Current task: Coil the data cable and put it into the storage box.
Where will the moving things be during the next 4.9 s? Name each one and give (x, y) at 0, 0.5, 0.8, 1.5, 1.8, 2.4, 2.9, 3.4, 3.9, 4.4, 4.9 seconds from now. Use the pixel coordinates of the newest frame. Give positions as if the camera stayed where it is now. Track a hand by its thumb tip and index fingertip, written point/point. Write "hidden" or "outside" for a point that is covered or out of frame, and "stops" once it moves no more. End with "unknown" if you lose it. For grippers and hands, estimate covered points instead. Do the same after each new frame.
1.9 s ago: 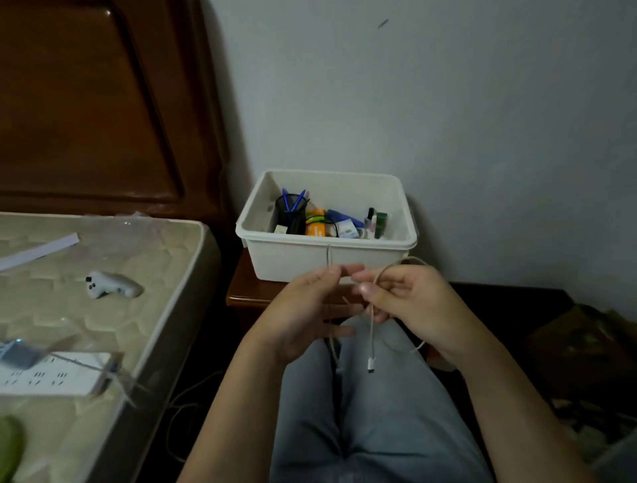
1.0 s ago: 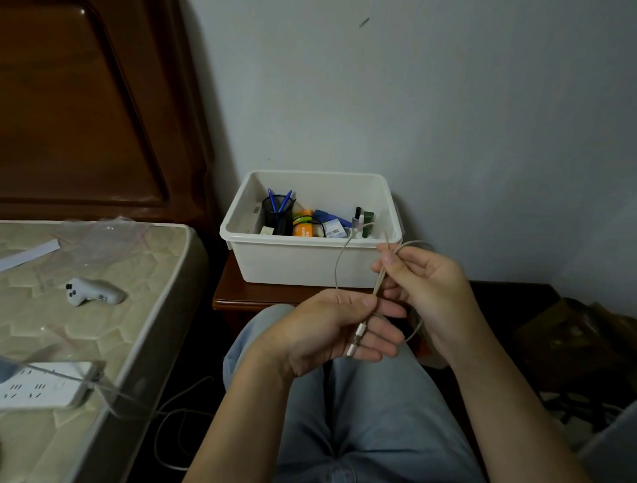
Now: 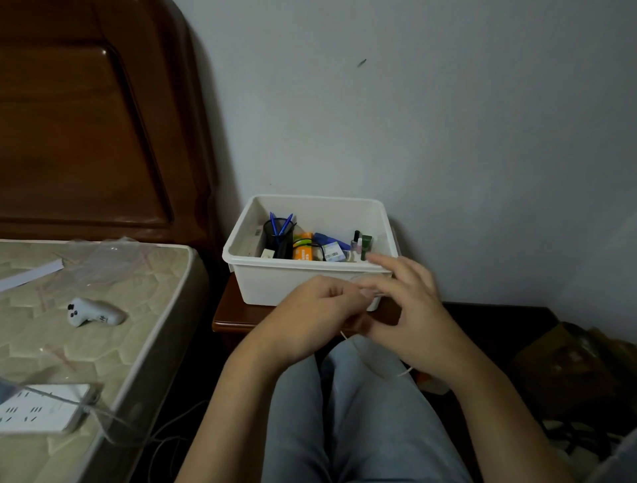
white data cable: (363, 334) (407, 259) (397, 285) (372, 289) (375, 290) (350, 270) (335, 226) (310, 215) (305, 210) (274, 191) (275, 218)
left hand: (368, 289)/(353, 328) (366, 283)/(387, 291) (416, 319)/(437, 341) (397, 315)/(407, 336) (402, 321)/(413, 347) (353, 278)/(348, 301) (316, 207)/(310, 238) (301, 194)/(324, 215) (299, 178)/(313, 197) (264, 168)/(277, 177) (244, 220)/(245, 222)
right hand: (352, 319)/(346, 284) (429, 216)/(409, 235) (402, 218)/(391, 227) (363, 240)/(364, 245) (370, 224)/(386, 209) (382, 289)/(354, 212) (358, 234)/(354, 264) (316, 209)/(311, 230) (311, 194)/(299, 214) (284, 185)/(282, 195) (286, 210)/(287, 215)

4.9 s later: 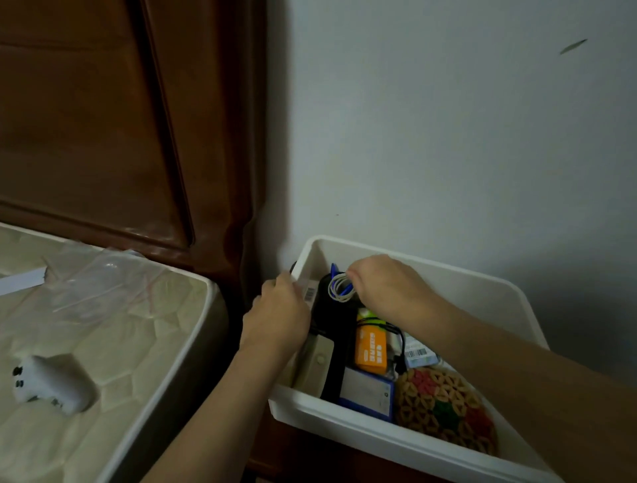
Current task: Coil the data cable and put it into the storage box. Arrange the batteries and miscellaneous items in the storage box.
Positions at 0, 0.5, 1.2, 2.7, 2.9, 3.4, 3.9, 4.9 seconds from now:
cream rounded case: (316, 364) (316, 364) (316, 364) (452, 346) (480, 393) (457, 417) hidden hidden
blue and white flat box: (366, 392) (366, 392) (366, 392) (366, 392) (366, 392) (366, 392) (366, 392) (380, 380)
black power bank: (338, 349) (338, 349) (338, 349) (338, 349) (338, 349) (353, 336) (351, 339) hidden
left hand: (295, 288)/(295, 285) (297, 286)/(294, 280) (295, 280)/(296, 283) (298, 335)/(289, 298) (354, 350)/(360, 318) (361, 375)/(366, 352) (358, 378)/(366, 356) (351, 368)/(346, 350)
right hand: (362, 277)/(363, 285) (333, 299)/(331, 293) (327, 303)/(320, 298) (430, 361)/(442, 288) (458, 405)/(448, 321) (456, 406)/(416, 368) (429, 407)/(394, 386) (369, 366)/(369, 367)

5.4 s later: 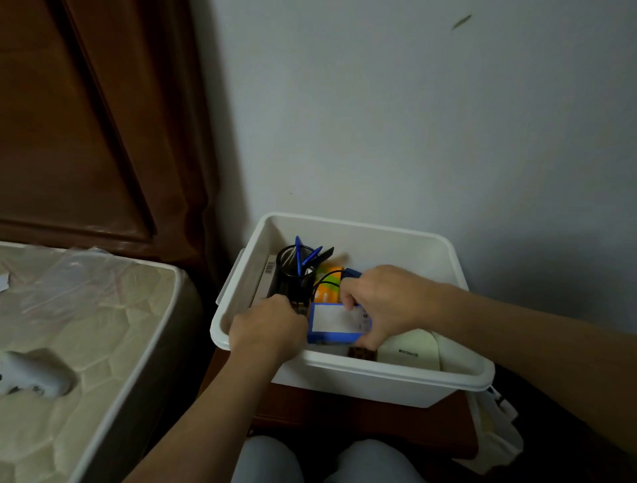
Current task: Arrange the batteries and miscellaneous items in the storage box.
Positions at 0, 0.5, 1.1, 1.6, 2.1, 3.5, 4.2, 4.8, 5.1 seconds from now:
blue and white flat box: (336, 322) (404, 348) (408, 351) (381, 358) stops
orange carton: (328, 284) (328, 284) (328, 284) (327, 294) (324, 279) (352, 318) (298, 315) (242, 256) (227, 254)
black power bank: hidden hidden hidden hidden hidden (233, 254) (211, 248) (184, 249) (162, 239)
thin black cable: (332, 276) (375, 293) stops
left hand: (296, 314)/(292, 312) (299, 316)/(295, 314) (301, 327)/(294, 335) (302, 326)/(294, 330) (305, 323)/(291, 326) (234, 262)/(242, 240) (228, 272)/(231, 249) (253, 252)/(253, 267) (235, 250)/(241, 265)
right hand: (356, 342)/(349, 306) (428, 361)/(411, 329) (418, 349)/(422, 331) (334, 330)/(322, 296) (326, 323)/(321, 302) (356, 318)/(370, 304) (306, 316)/(313, 303) (280, 267)/(268, 262) (294, 326)/(281, 315)

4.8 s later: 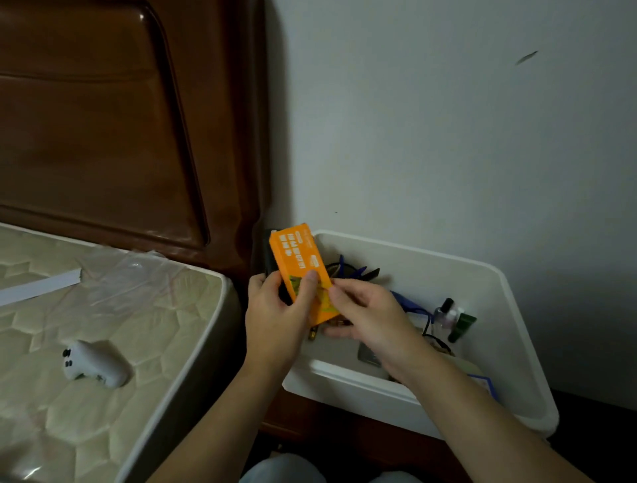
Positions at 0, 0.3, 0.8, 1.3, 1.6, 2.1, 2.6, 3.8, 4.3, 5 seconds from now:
orange carton: (303, 273) (289, 270) (297, 272) (318, 279) (322, 277) (323, 278) (325, 279) (337, 330) (318, 337) (320, 332)
black power bank: (273, 267) (250, 257) (259, 259) (284, 252) (286, 252) (287, 252) (288, 252) (262, 256) stops
left hand: (311, 270)/(308, 283) (294, 267)/(296, 281) (303, 270)/(301, 282) (325, 285)/(312, 291) (328, 285)/(313, 292) (328, 286)/(313, 293) (329, 289)/(313, 294) (290, 286)/(271, 256) stops
right hand: (333, 286)/(321, 280) (336, 345)/(322, 331) (327, 351)/(326, 332) (329, 348)/(319, 325) (326, 341)/(318, 326) (335, 354)/(330, 351) (366, 388)/(371, 389) (330, 334)/(330, 332) (321, 332)/(310, 290) (323, 325)/(317, 299)

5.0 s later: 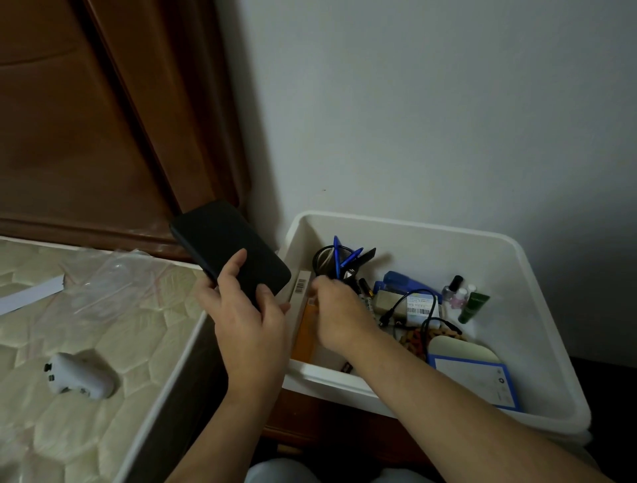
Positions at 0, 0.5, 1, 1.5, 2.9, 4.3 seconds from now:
orange carton: (306, 331) (307, 325) (307, 322) (305, 326) (311, 315) (311, 315)
black power bank: (230, 254) (234, 253) (237, 253) (237, 254) (271, 250) (288, 258)
left hand: (265, 285)/(239, 251) (267, 284)/(243, 249) (267, 285)/(243, 250) (268, 285)/(245, 250) (292, 300)/(285, 260) (298, 303)/(295, 264)
right hand: (315, 318)/(307, 289) (306, 338)/(305, 336) (296, 346)/(298, 336) (305, 334)/(314, 295) (361, 373)/(354, 374) (344, 366)/(329, 335)

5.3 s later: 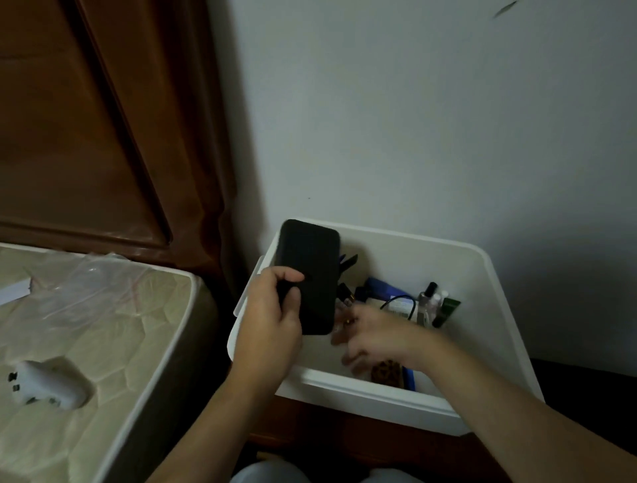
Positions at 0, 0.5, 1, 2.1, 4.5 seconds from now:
black power bank: (308, 276) (292, 277) (291, 277) (289, 276) (341, 344)
left hand: (295, 289)/(300, 276) (286, 289)/(283, 274) (283, 289)/(280, 276) (284, 290)/(281, 275) (337, 352)/(329, 345)
right hand: (344, 355)/(327, 328) (326, 375)/(325, 373) (339, 318)/(331, 322) (343, 324)/(327, 311) (377, 313)/(385, 333)

